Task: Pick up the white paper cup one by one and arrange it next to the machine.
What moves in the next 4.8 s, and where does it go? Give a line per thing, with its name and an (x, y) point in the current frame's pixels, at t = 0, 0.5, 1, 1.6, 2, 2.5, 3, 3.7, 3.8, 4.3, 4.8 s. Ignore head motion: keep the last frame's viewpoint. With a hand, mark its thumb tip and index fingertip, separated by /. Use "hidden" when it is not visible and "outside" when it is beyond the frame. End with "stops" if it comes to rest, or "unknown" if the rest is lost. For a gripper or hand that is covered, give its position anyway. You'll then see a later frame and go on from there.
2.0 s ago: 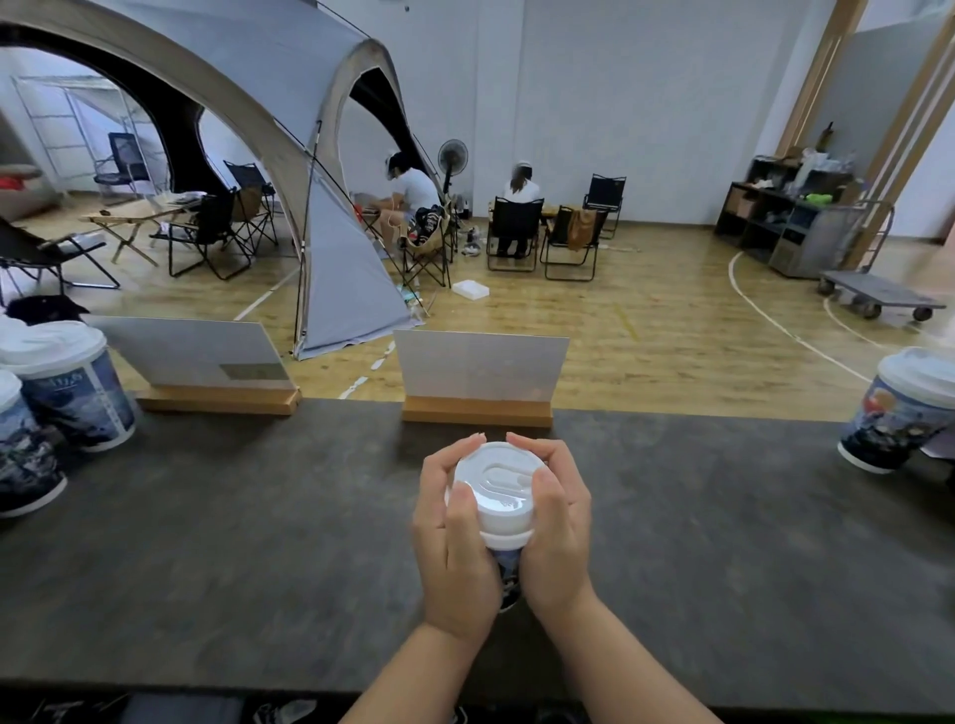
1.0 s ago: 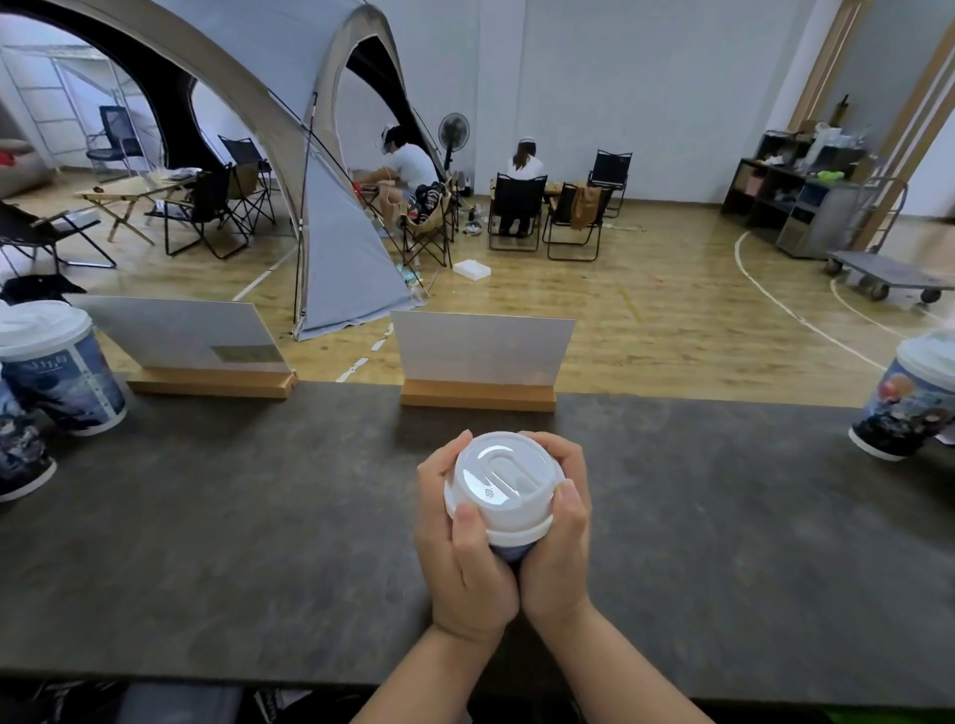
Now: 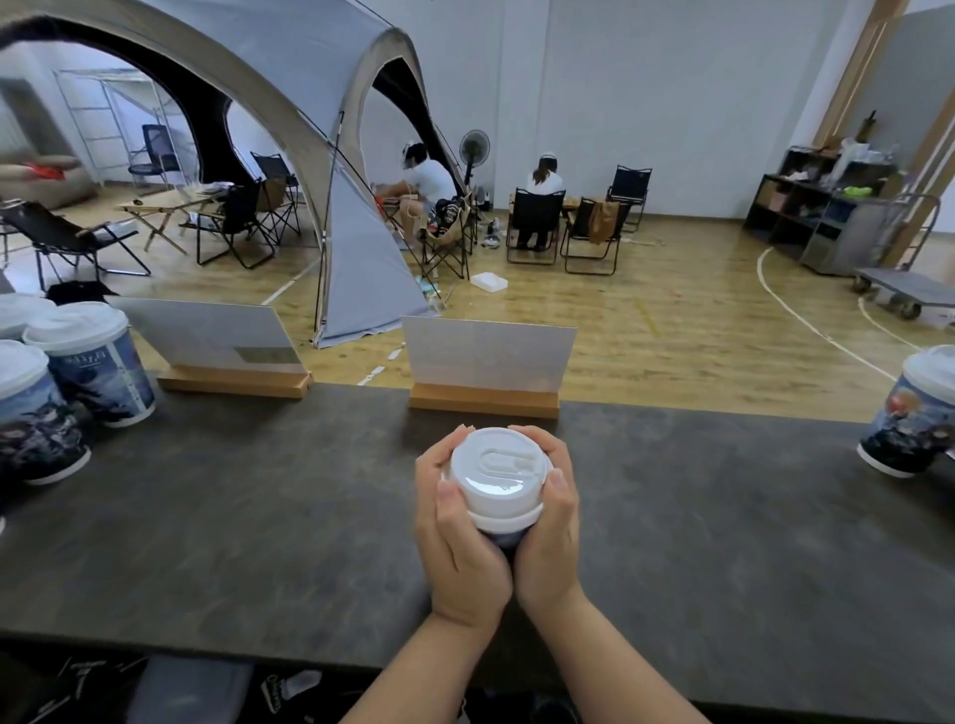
white-lidded printed paper cup: (500, 490) (489, 481) (241, 428) (185, 370) (192, 367) (182, 374) stops
white-lidded printed paper cup: (915, 413) (915, 413) (915, 413) (915, 413) (915, 413) (915, 413) (915, 413) (939, 413) (940, 414) (658, 428) (456, 459)
left hand: (442, 474)/(463, 436) (428, 467)/(433, 421) (259, 467)/(184, 415) (184, 389)/(134, 355) (192, 394)/(141, 354) (120, 376)/(138, 370) (512, 391)/(542, 404) (933, 365)/(925, 374) (926, 363)/(952, 379) (615, 375)/(657, 384) (407, 421)/(426, 398)
right hand: (545, 459)/(509, 437) (529, 458)/(498, 428) (261, 371)/(253, 369) (183, 353)/(191, 335) (188, 354)/(190, 336) (299, 349)/(278, 339) (745, 485)/(701, 465) outside outside (718, 396)/(678, 378) (493, 405)/(465, 389)

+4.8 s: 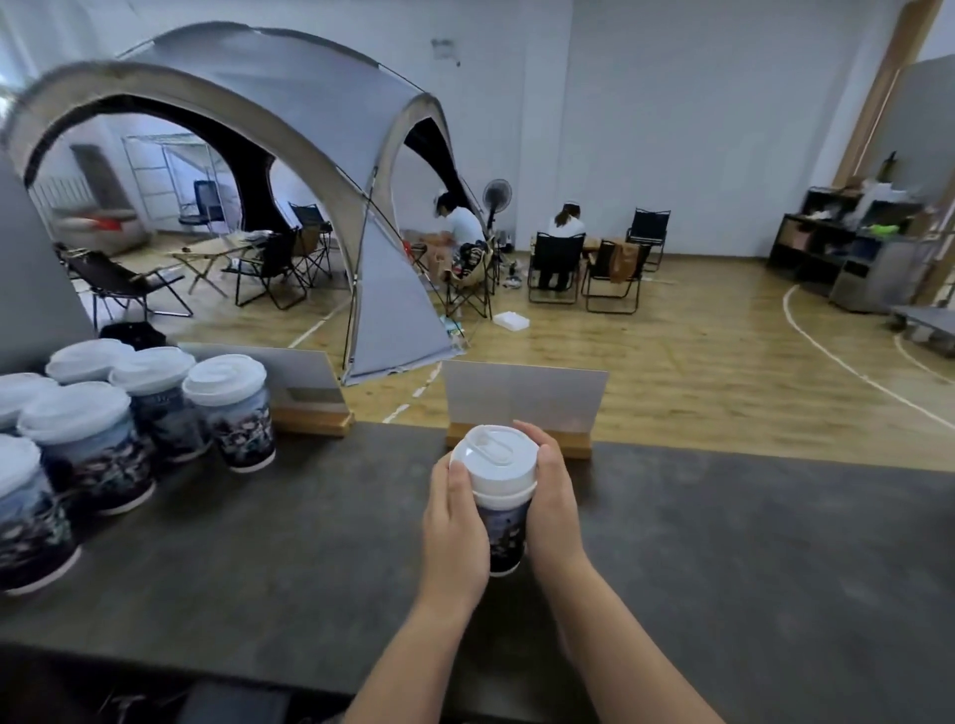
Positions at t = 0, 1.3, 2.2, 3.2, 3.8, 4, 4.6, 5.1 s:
white-lidded printed paper cup: (498, 497) (557, 510) (545, 488) (532, 488) (526, 503) (521, 503) (357, 503) (139, 482)
left hand: (453, 460)/(469, 438) (490, 428)/(524, 430) (509, 451)/(523, 431) (522, 449)/(514, 426) (553, 492)/(514, 444) (553, 543)/(519, 472) (410, 533)/(376, 456) (196, 525)/(155, 462)
right hand: (532, 445)/(505, 430) (563, 478)/(573, 428) (571, 466)/(567, 448) (554, 442)/(536, 433) (548, 436)/(535, 434) (544, 447)/(533, 436) (364, 496)/(402, 425) (162, 511)/(206, 419)

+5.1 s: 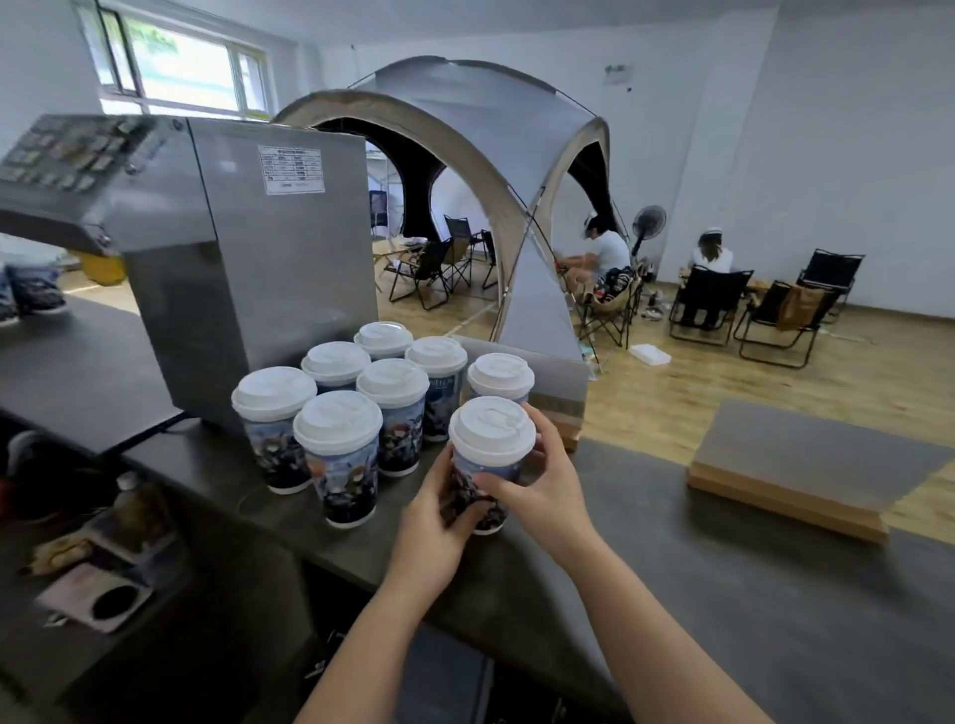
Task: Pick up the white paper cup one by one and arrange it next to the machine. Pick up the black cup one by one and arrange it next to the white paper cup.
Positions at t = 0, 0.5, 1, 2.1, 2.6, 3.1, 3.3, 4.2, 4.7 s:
white-lidded printed paper cup: (488, 461) (462, 443) (462, 441) hidden hidden hidden hidden hidden hidden
left hand: (485, 507)/(461, 441) (458, 484)/(432, 426) (436, 492)/(425, 454) outside outside outside outside outside outside
right hand: (477, 490)/(515, 412) (447, 458)/(482, 407) (468, 451)/(500, 416) unknown

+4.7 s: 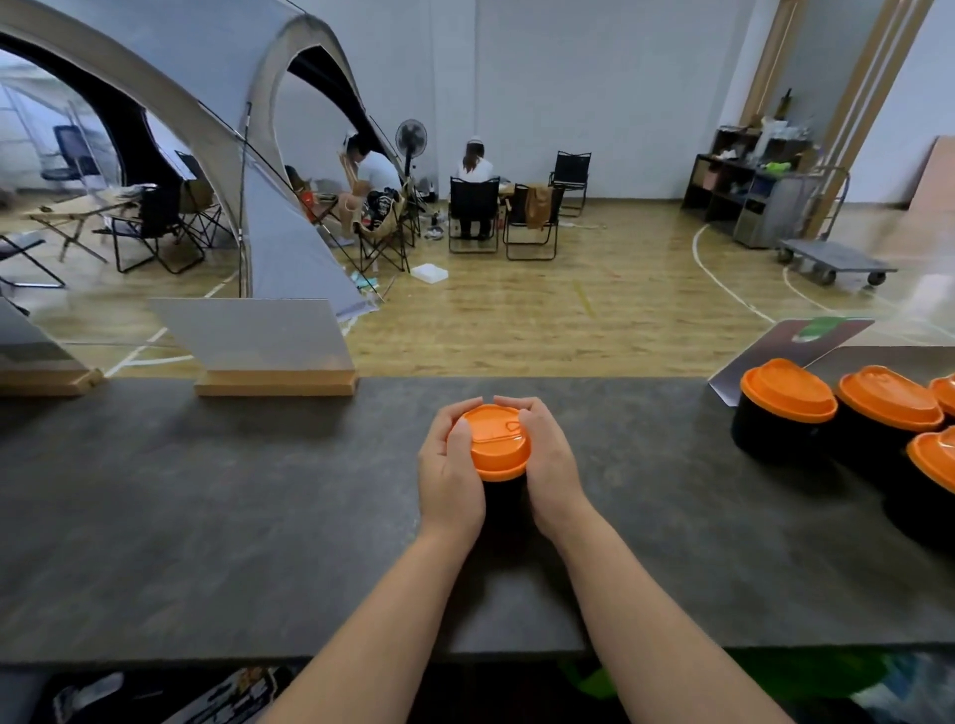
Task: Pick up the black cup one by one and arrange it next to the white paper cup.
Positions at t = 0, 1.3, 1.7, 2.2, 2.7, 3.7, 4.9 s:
black cup with orange lid: (498, 458) (497, 456) (487, 473) (236, 476) outside outside outside
left hand: (464, 420)/(485, 404) (473, 426)/(474, 391) (430, 460)/(433, 437) (164, 473)/(147, 439) outside outside (161, 355)/(185, 340)
right hand: (519, 417)/(493, 408) (530, 425)/(500, 411) (518, 419)/(485, 412) (253, 431)/(225, 421) outside outside (303, 391)/(288, 374)

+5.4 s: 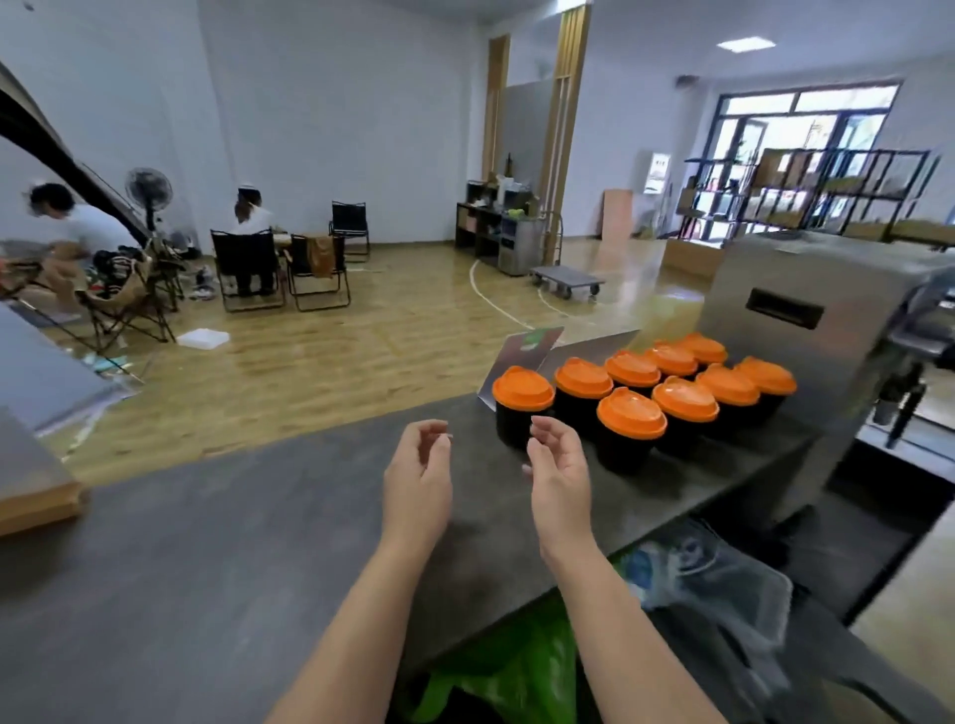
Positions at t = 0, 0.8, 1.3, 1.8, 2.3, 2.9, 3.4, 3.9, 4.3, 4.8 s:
black cup with orange lid: (522, 406) (429, 429) (136, 591) (81, 612) (85, 613) (68, 621) (79, 614) (69, 613) (78, 615) outside
left hand: (439, 438)/(451, 428) (401, 409)/(410, 410) (53, 550)/(104, 544) (12, 600)/(48, 555) outside/(16, 577) (32, 595)/(39, 559) outside/(14, 554) outside/(5, 569) outside/(25, 577) outside
right hand: (530, 440)/(528, 418) (457, 411)/(454, 423) (156, 527)/(165, 506) (123, 543)/(99, 545) (150, 533)/(113, 539) (98, 560)/(91, 545) (144, 549)/(101, 542) (140, 541)/(98, 538) (145, 537)/(96, 532) (69, 548)/(53, 541)

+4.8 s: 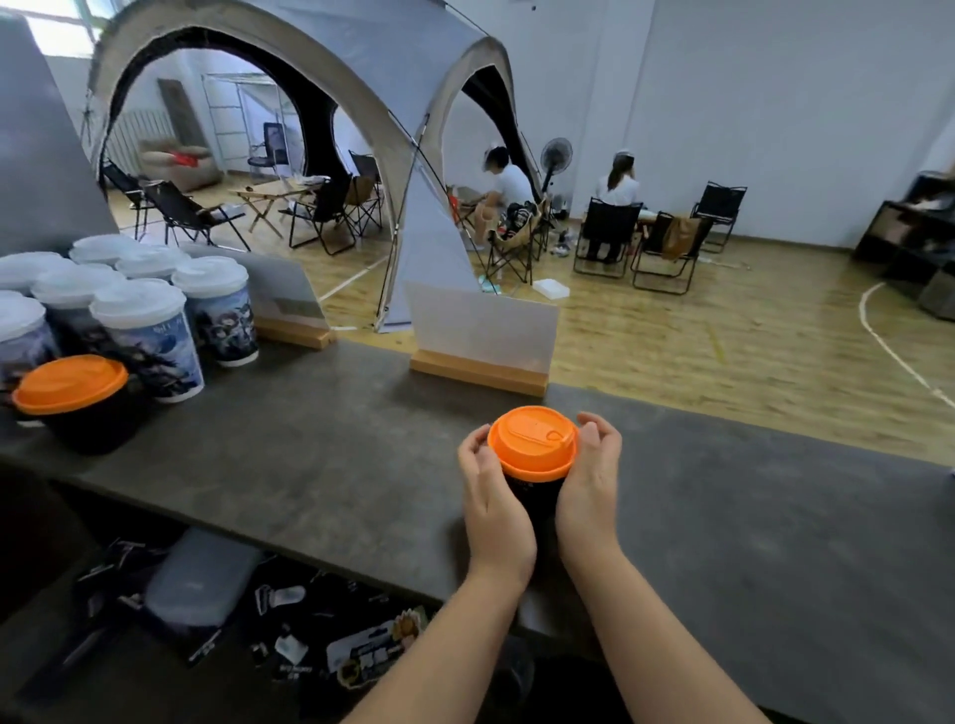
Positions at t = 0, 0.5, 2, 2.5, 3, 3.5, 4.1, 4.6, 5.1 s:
black cup with orange lid: (533, 460) (317, 368) (285, 340) stops
black cup with orange lid: outside outside outside outside outside outside (571, 420) stops
left hand: (483, 447)/(498, 426) (286, 367)/(296, 346) (408, 350)/(439, 349) (877, 456)/(939, 479) outside outside (556, 370)/(562, 386) (541, 362)/(564, 370) (554, 389)/(570, 382)
right hand: (590, 426)/(575, 415) (355, 354)/(342, 339) (569, 400)/(538, 390) outside outside outside (601, 410)/(591, 442) (623, 386)/(618, 388) (602, 391)/(579, 381)

